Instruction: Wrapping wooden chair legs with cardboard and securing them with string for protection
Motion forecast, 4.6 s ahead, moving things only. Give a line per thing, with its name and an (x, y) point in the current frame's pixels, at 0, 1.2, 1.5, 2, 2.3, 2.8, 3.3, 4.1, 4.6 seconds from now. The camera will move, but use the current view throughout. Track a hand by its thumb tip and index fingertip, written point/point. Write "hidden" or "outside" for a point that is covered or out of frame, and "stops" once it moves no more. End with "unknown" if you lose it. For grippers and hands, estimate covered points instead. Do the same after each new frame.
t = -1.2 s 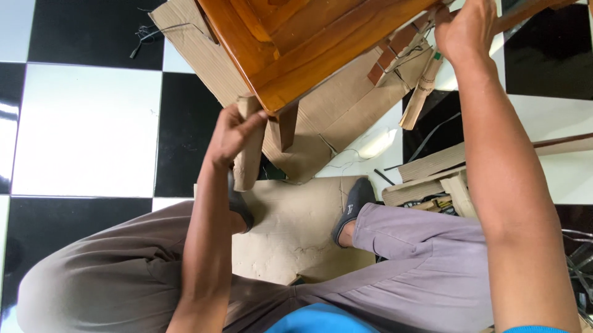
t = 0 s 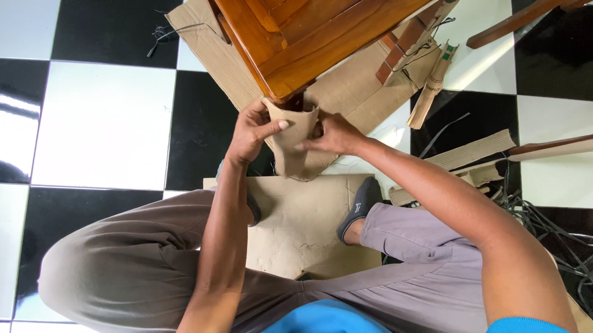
curled brown cardboard sheet: (291, 135) (286, 121) (291, 123) (293, 124) (295, 127) (294, 125) (292, 130) (290, 129) (281, 130)
left hand: (291, 126)/(284, 104) (308, 119)/(256, 76) (314, 121)/(274, 84) (313, 116)/(280, 95) (305, 121)/(266, 99) (309, 119)/(269, 93) (311, 118)/(301, 96) (298, 127)/(287, 104) (284, 127)/(276, 116)
right hand: (297, 145)/(309, 121) (291, 126)/(303, 117) (293, 128)/(307, 117) (298, 132)/(305, 109) (299, 138)/(305, 102) (296, 131)/(302, 101) (293, 127)/(299, 108) (302, 130)/(309, 116) (394, 141)/(405, 135)

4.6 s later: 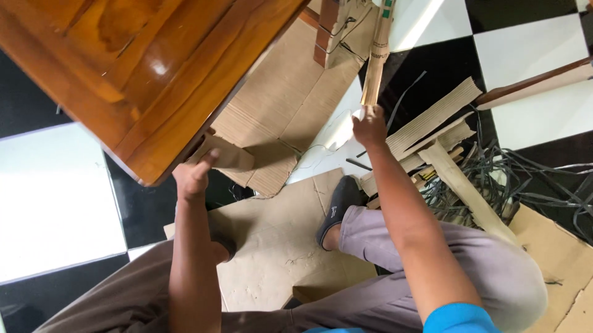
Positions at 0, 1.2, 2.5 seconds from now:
curled brown cardboard sheet: (221, 154) (227, 164) (212, 175)
narrow cardboard strip with green print: (378, 54) (346, 123) (346, 123)
black string piece: (402, 96) (411, 107) (217, 154)
left hand: (222, 150)/(210, 140) (229, 164)/(208, 156) (233, 161)/(200, 131)
right hand: (353, 118)/(363, 108) (378, 138)/(384, 128) (224, 143)/(225, 149)

